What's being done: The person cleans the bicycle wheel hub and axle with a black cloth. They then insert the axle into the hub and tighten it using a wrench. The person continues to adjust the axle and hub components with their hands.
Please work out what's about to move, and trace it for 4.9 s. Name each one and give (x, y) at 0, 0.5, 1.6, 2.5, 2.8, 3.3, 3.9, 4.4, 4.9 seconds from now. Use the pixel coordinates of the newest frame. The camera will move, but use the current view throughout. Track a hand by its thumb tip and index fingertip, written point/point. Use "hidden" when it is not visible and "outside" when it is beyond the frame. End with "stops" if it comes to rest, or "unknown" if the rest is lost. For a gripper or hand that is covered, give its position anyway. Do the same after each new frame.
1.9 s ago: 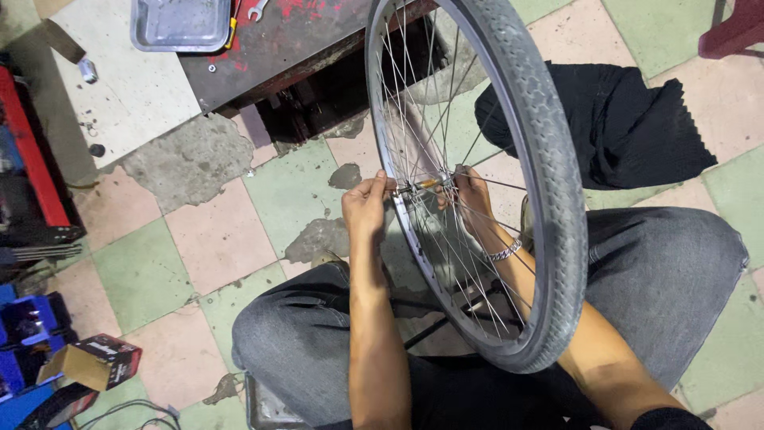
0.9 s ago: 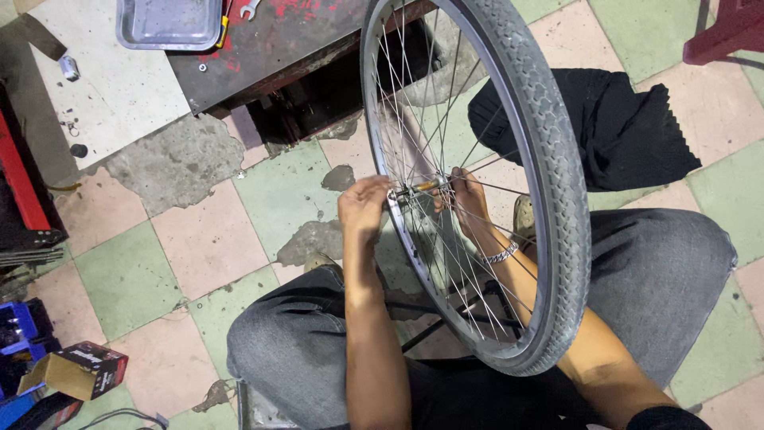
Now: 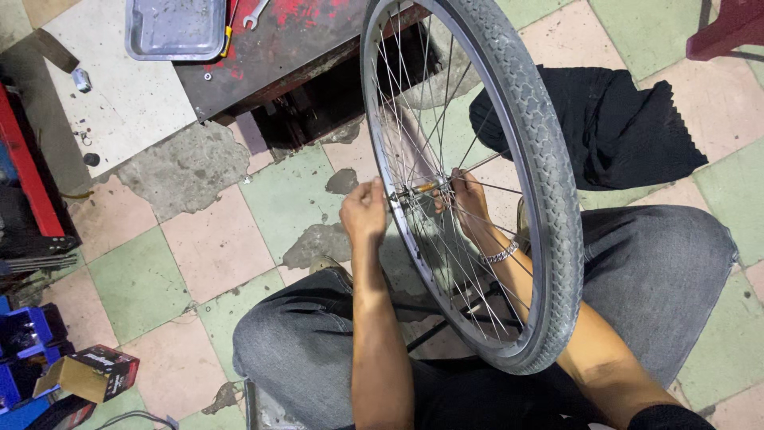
left hand: (378, 181)/(385, 194) (387, 184)/(392, 199) (378, 177)/(378, 186) (385, 180)/(392, 196) (385, 180)/(391, 195) (384, 176)/(392, 193) (380, 176)/(386, 189) (384, 178)/(391, 194) (394, 192)/(393, 194)

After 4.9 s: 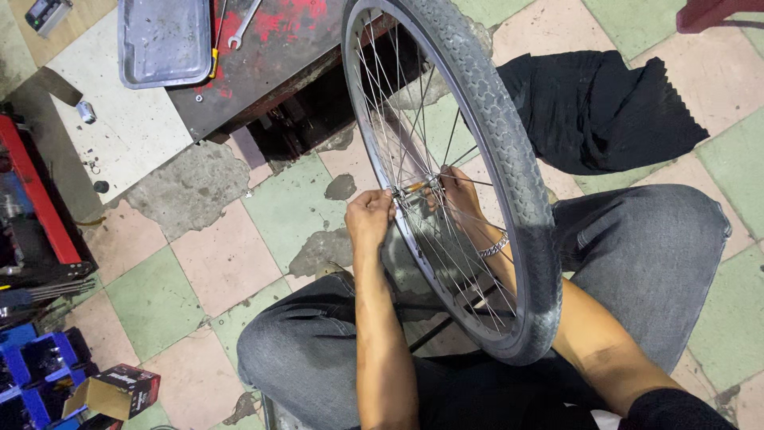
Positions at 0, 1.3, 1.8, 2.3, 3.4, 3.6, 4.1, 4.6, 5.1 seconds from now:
right hand: (443, 171)/(437, 178) (440, 169)/(435, 165) (437, 166)/(430, 163) (437, 173)/(430, 160) (440, 169)/(432, 158) (437, 167)/(429, 162) (440, 170)/(431, 157) (436, 165)/(429, 159) (435, 165)/(428, 168)

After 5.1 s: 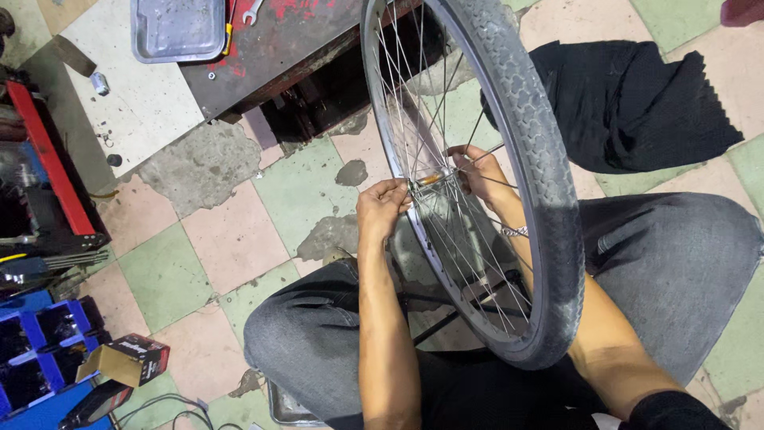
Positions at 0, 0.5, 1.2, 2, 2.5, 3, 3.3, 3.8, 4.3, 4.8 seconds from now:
right hand: (453, 158)/(445, 160) (456, 163)/(449, 152) (460, 161)/(450, 151) (460, 172)/(452, 154) (457, 159)/(448, 155) (461, 165)/(452, 151) (457, 163)/(449, 152) stops

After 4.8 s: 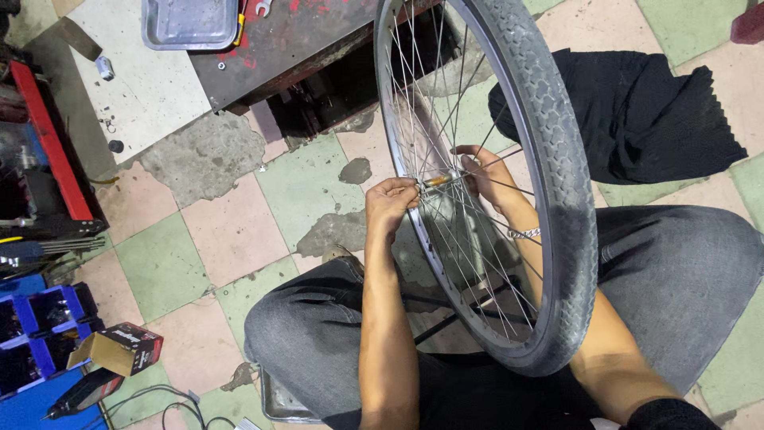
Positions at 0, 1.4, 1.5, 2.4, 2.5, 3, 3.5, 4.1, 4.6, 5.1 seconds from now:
left hand: (416, 188)/(415, 182) (410, 185)/(410, 195) (408, 183)/(407, 198) (391, 174)/(404, 197) (398, 174)/(405, 190) (419, 190)/(415, 180) (416, 190)/(412, 180) (400, 178)/(403, 197) (400, 177)/(401, 201) (404, 182)/(401, 194)

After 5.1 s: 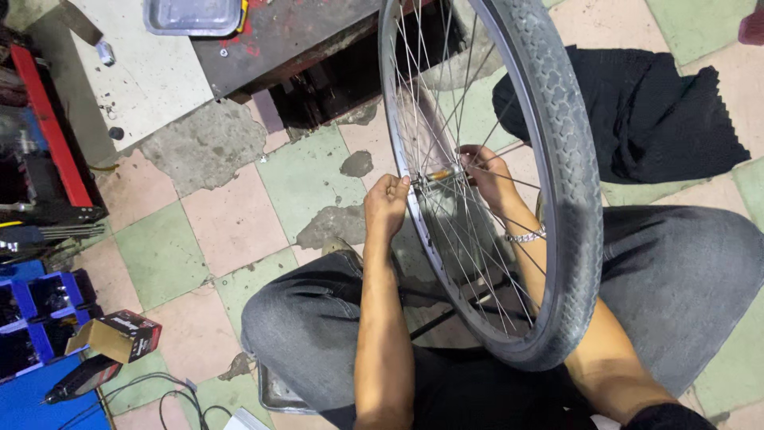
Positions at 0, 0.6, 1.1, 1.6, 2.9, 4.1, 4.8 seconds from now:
bicycle wheel with grey tire: (491, 161) (503, 157) (521, 157) (519, 162) (487, 168) stops
small silver nut: (223, 51) (223, 51) hidden hidden (399, 192) stops
left hand: (405, 179)/(401, 191) (387, 166)/(392, 185) (235, 68)/(235, 58) (283, 67)/(274, 57) (398, 177)/(398, 199) (402, 179)/(398, 193) (400, 177)/(396, 201)
right hand: (462, 158)/(457, 154) (471, 142)/(465, 139) (554, 141)/(543, 139) (495, 150)/(495, 138) (460, 175)/(457, 169) stops

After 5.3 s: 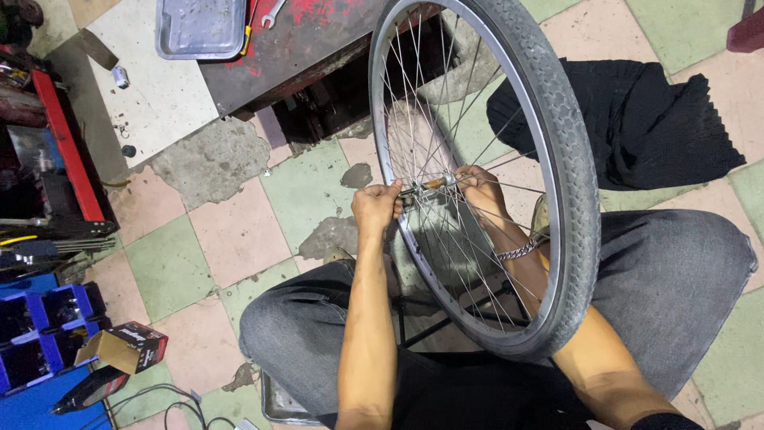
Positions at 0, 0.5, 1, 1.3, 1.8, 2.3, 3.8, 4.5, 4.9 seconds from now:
left hand: (400, 180)/(398, 196) (400, 188)/(397, 185) (393, 189)/(396, 193) (393, 192)/(394, 192) (396, 183)/(394, 201) (396, 182)/(397, 202) (388, 178)/(390, 170) (404, 195)/(403, 187) (405, 187)/(405, 203)

